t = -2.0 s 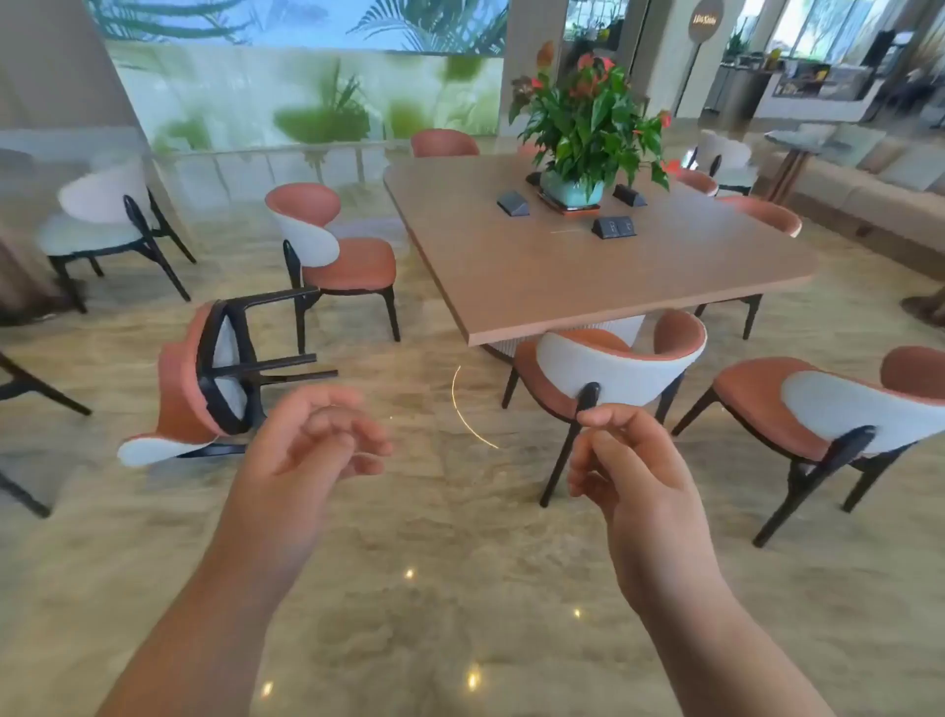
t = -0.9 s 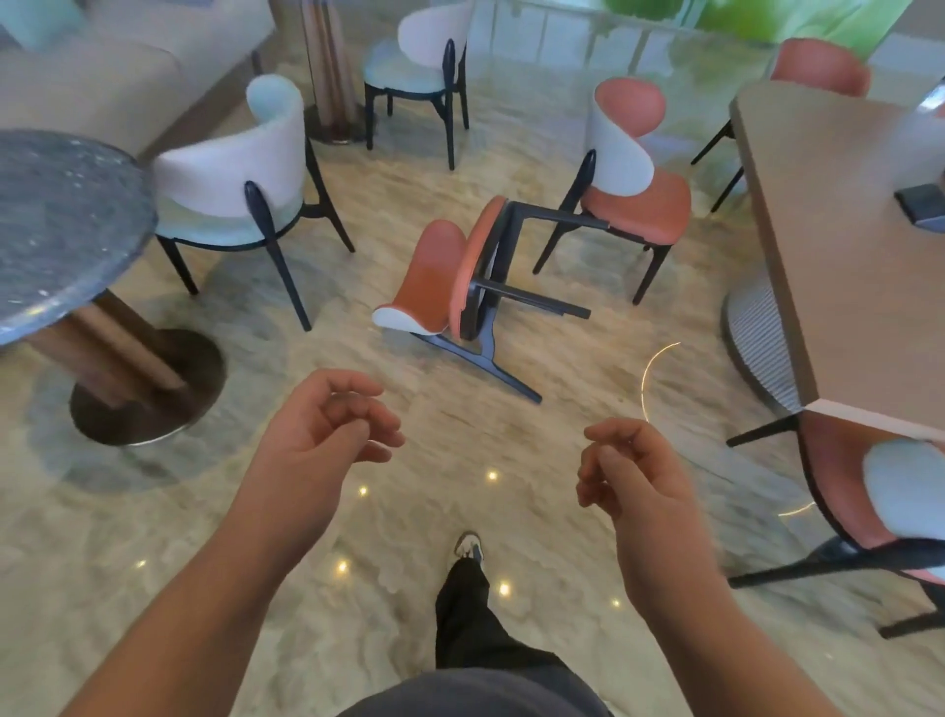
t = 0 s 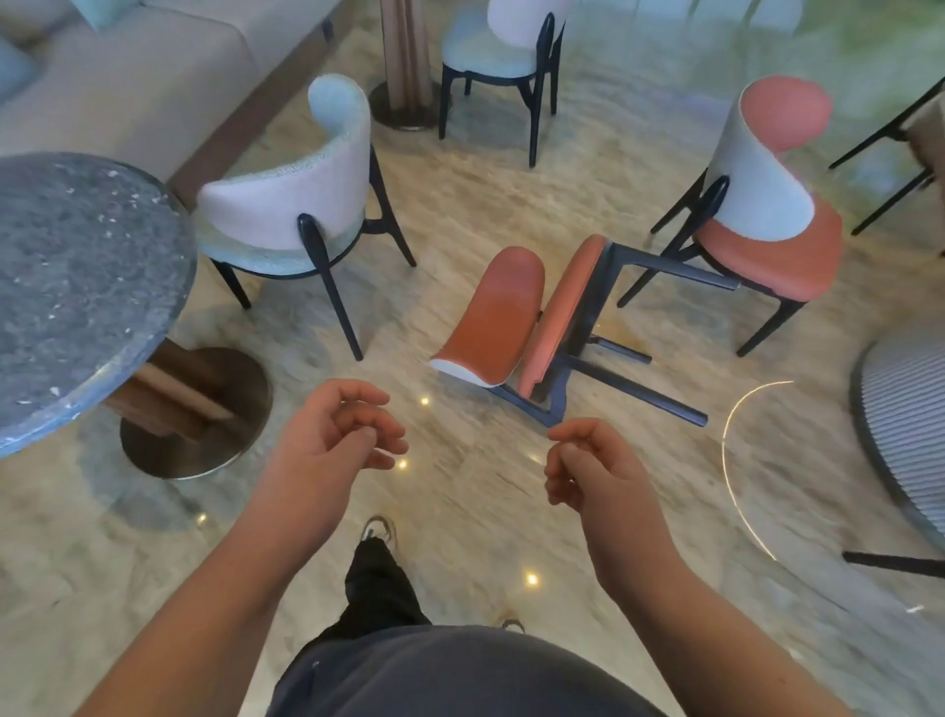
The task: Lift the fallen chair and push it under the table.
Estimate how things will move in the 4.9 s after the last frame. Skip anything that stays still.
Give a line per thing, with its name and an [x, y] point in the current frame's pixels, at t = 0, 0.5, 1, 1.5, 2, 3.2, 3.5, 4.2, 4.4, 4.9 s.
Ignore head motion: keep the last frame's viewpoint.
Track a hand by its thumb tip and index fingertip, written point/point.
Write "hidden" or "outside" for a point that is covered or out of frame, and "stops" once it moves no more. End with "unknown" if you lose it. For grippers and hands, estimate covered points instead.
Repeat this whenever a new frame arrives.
coral chair with white curved back: [549, 322] [549, 322] [549, 322] [549, 322] [549, 322] [506, 359] [508, 358] [557, 326] [588, 316] [699, 316]
left hand: [360, 433]/[383, 406] [264, 245]/[281, 224] [378, 163]/[395, 151] [440, 233]/[449, 230] [452, 304]/[455, 302] [474, 310]/[475, 315] [476, 309]/[476, 313] [517, 268]/[511, 268] [548, 258]/[540, 257] [641, 253]/[633, 255]
right hand: [563, 454]/[542, 440] [428, 313]/[416, 299] [465, 235]/[459, 222] [442, 302]/[440, 294] [445, 323]/[443, 320] [443, 343]/[444, 343] [444, 341]/[445, 340] [490, 306]/[477, 310] [522, 301]/[505, 311] [620, 304]/[609, 330]

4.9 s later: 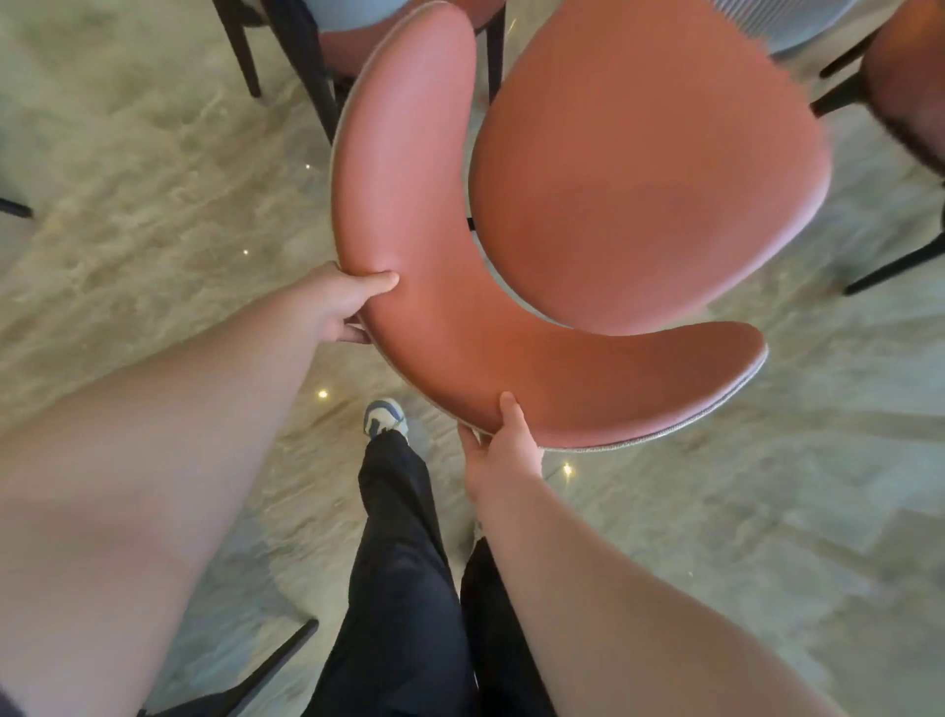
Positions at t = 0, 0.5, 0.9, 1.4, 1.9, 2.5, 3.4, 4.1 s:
coral chair with white curved back: [554, 244] [634, 133] [723, 41] outside outside outside outside outside
left hand: [398, 276]/[382, 274] [492, 186]/[470, 192] [573, 100]/[562, 102] [617, 56]/[596, 77] [647, 31]/[613, 64] outside outside outside
right hand: [500, 392]/[519, 410] [600, 308]/[617, 319] [688, 231]/[697, 252] [732, 188]/[734, 213] [754, 155]/[731, 195] [851, 157]/[885, 209] [837, 166]/[871, 216] [878, 150]/[916, 205]

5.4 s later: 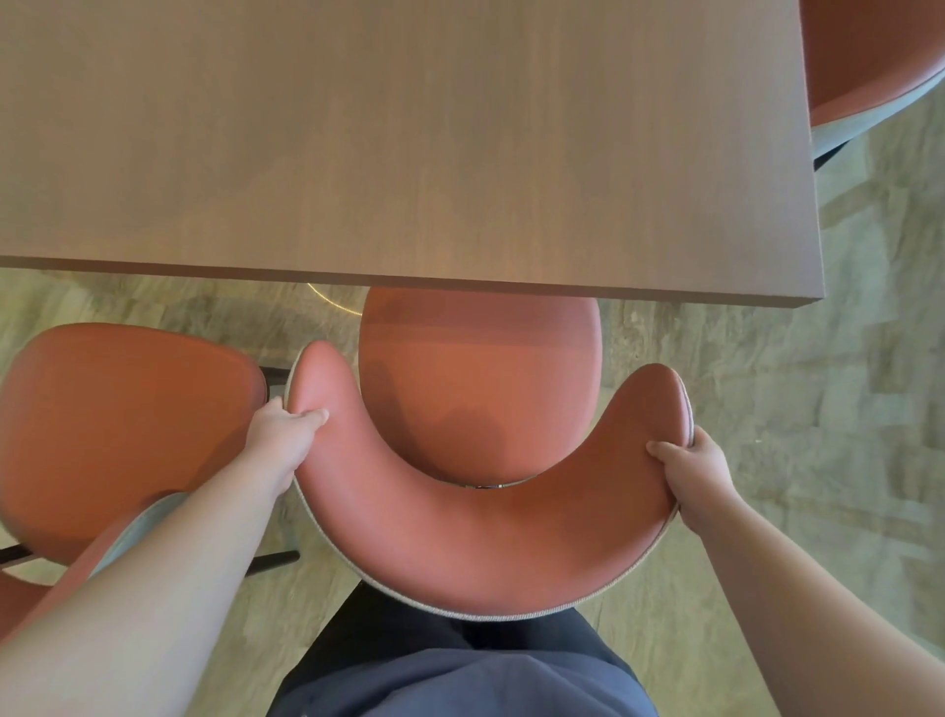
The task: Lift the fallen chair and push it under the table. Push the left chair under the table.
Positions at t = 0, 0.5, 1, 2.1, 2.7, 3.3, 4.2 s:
coral chair with white curved back: [481, 466] [488, 429] [490, 418] [500, 351] stops
left hand: [326, 411]/[304, 405] [343, 350]/[295, 341] [347, 332]/[297, 324] [196, 346]/[221, 313] outside outside outside
right hand: [651, 445]/[658, 434] [660, 386]/[668, 381] [656, 361]/[667, 359] [674, 367]/[648, 313] [250, 459]/[119, 457] outside outside

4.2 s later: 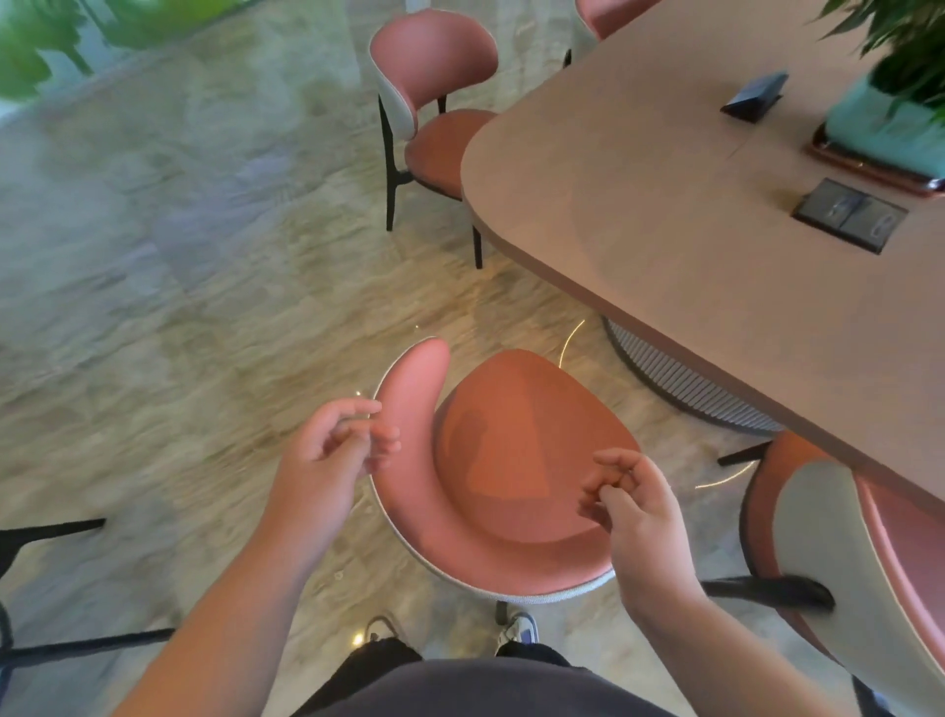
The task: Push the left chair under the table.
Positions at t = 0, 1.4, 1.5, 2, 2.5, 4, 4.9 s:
coral chair with white curved back: [495, 480] [482, 492] [480, 492] [483, 494] [498, 480] [555, 428] [559, 413]
left hand: [356, 432]/[379, 414] [433, 372]/[414, 361] [437, 371]/[416, 360] [431, 371]/[418, 360] [448, 348]/[442, 340] [521, 295]/[497, 280] [528, 283]/[509, 282]
right hand: [609, 497]/[592, 463] [588, 528]/[622, 567] [587, 523]/[614, 564] [594, 544]/[610, 554] [630, 518]/[640, 522] [712, 414]/[722, 423] [709, 401]/[729, 419]

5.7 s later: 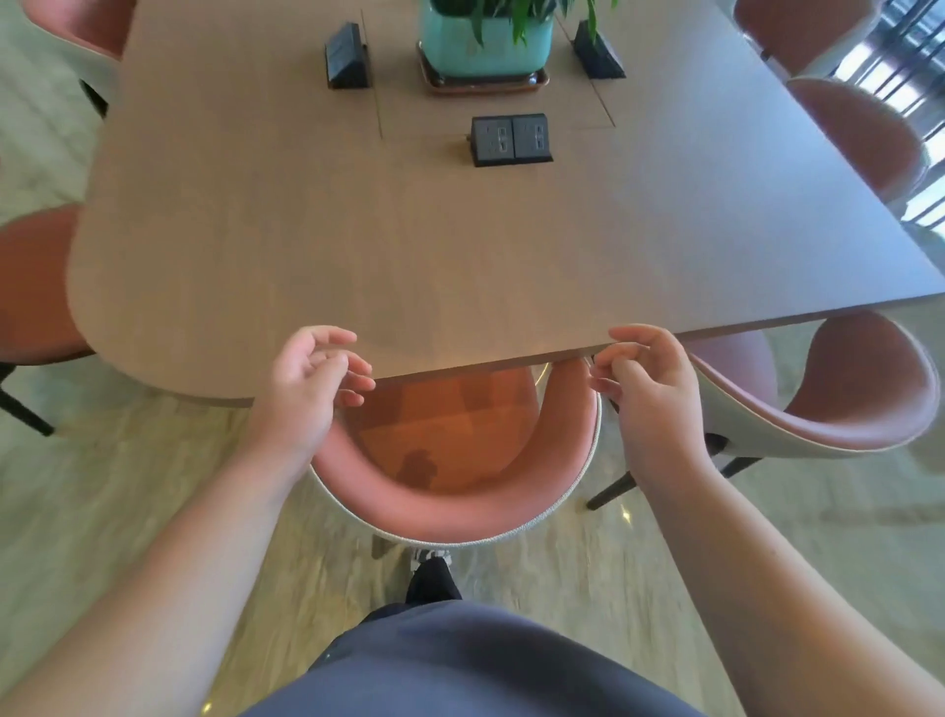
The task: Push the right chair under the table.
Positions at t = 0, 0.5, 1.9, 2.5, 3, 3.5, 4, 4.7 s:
left hand: [337, 363]/[352, 343] [199, 644]/[228, 608] unknown
right hand: [624, 372]/[610, 339] [738, 601]/[728, 559] outside outside outside outside outside outside

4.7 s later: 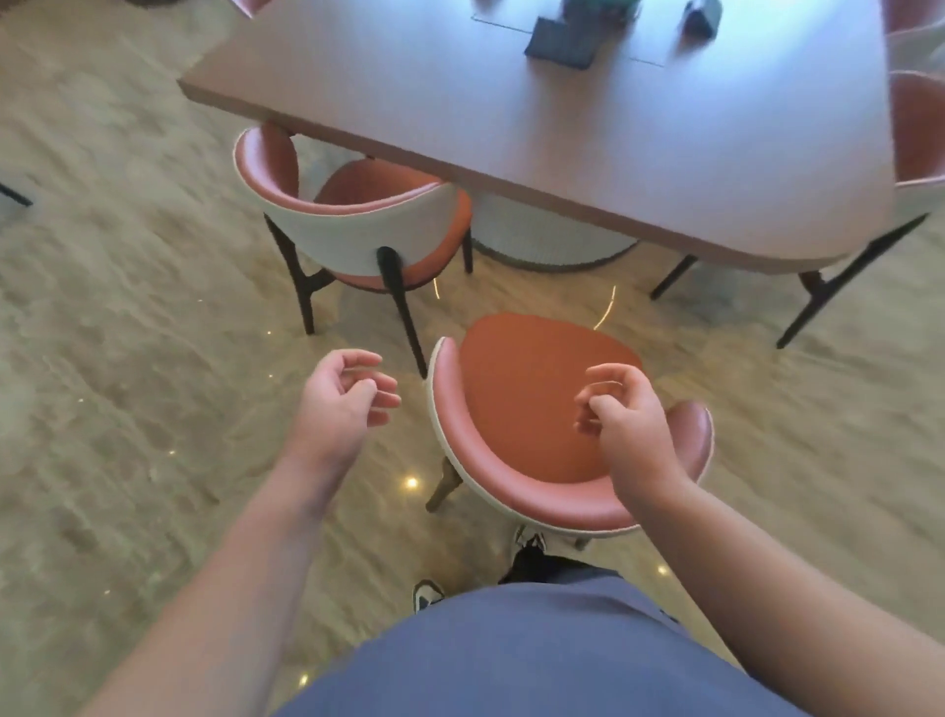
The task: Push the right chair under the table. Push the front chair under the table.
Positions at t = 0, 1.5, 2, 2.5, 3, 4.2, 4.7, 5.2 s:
coral chair with white curved back: [554, 436] [548, 430] [570, 385] [578, 336] [594, 319] [601, 287] stops
left hand: [364, 386]/[377, 365] [458, 360]/[446, 353] [483, 303]/[473, 296] [501, 253]/[490, 248] [520, 234]/[511, 232] [530, 171]/[538, 166] [492, 39]/[512, 28] outside
right hand: [599, 407]/[586, 378] [683, 427]/[695, 426] [706, 379]/[718, 379] [708, 325]/[722, 327] [715, 306]/[726, 308] [736, 250]/[738, 249] [687, 77]/[676, 58] outside

